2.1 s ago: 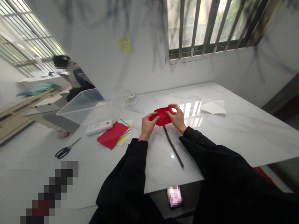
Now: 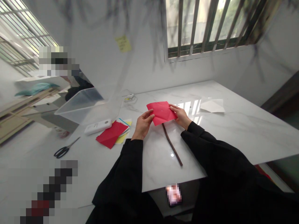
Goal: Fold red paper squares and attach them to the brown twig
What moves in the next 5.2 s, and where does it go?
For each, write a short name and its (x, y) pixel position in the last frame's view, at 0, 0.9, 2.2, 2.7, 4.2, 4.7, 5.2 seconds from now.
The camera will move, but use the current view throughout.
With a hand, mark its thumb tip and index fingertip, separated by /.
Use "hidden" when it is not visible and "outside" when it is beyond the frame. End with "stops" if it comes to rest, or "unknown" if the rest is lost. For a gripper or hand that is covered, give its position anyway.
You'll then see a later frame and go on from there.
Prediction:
red paper square: (161, 113) (137, 108) (112, 133) (109, 134) stops
white paper square: (213, 106) (213, 106) (213, 106) (213, 106) (154, 112) (165, 120) (165, 120)
left hand: (155, 116)/(153, 110) (130, 107)/(128, 97) (124, 130)/(120, 126) (149, 111)/(148, 117) (152, 116)/(148, 113) (158, 118)/(156, 117) (159, 114)/(157, 112)
right hand: (170, 108)/(169, 105) (166, 110)/(164, 111) (162, 119)/(159, 118) (162, 119)/(159, 117) (170, 112)/(170, 105) (171, 110)/(171, 114) (168, 115)/(168, 118)

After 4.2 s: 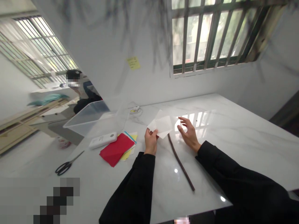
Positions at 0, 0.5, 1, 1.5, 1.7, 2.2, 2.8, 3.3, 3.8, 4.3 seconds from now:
white paper square: (161, 124) (172, 133) (172, 133) (171, 134) (172, 135) (173, 137) (174, 138) (174, 135) (173, 135) (179, 128)
left hand: (160, 129)/(155, 126) (166, 132)/(164, 131) (167, 128)/(165, 125) (169, 130)/(168, 130) (171, 132)/(169, 129) (174, 136)/(173, 131) (167, 129)/(164, 128) (171, 132)/(168, 127) (171, 133)/(168, 128) (168, 129)/(166, 125)
right hand: (179, 126)/(178, 119) (179, 124)/(179, 128) (176, 129)/(176, 132) (175, 133)/(177, 137) (175, 132)/(177, 137) (174, 134)/(175, 137) (174, 134)/(174, 136) (175, 132)/(174, 134) (175, 132)/(176, 136) (179, 125)/(179, 128)

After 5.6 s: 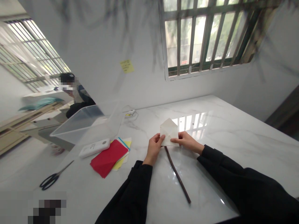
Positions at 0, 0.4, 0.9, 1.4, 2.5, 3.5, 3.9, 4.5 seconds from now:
white paper square: (169, 133) (170, 135) (170, 141) (169, 139) (169, 143) (170, 134) (170, 136) (169, 137)
left hand: (166, 135)/(166, 135) (165, 135)/(164, 136) (164, 136)/(162, 136) (163, 134)/(161, 132) (170, 141)/(165, 130) (169, 139)/(166, 134) (171, 141)/(169, 135) (169, 138)/(169, 139)
right hand: (170, 140)/(172, 143) (171, 140)/(170, 141) (171, 142)/(170, 143) (170, 143)/(169, 144) (173, 133)/(174, 138) (172, 134)/(173, 137) (172, 136)/(171, 137) (170, 138)/(171, 139)

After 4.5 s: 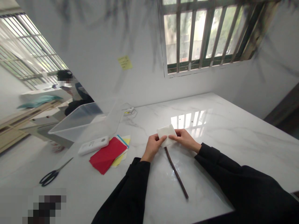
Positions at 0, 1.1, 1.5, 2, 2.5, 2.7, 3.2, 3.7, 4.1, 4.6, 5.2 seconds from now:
white paper square: (167, 135) (162, 132) (161, 132) (162, 132) (162, 132) (162, 132) (163, 133) (165, 134) (167, 136) stops
tiny dark craft piece: (192, 119) (192, 119) (192, 119) (192, 120) (191, 119) (191, 120) (179, 125) (170, 134) (169, 136) (169, 136) hidden
left hand: (168, 136)/(167, 136) (162, 132)/(161, 132) (161, 132)/(161, 132) (161, 132)/(161, 132) (161, 133)/(162, 132) (161, 133)/(161, 132) (162, 133)/(162, 132) (165, 134)/(165, 133) (168, 136)/(168, 135) stops
right hand: (169, 136)/(169, 137) (172, 132)/(174, 138) (191, 119)/(191, 119) (193, 119)/(192, 121) (194, 120)/(192, 120) (193, 121)/(192, 121) (181, 125)/(181, 125) (170, 135)/(171, 135) (170, 136)/(170, 136) (169, 136)/(169, 137) (169, 136)/(168, 128)

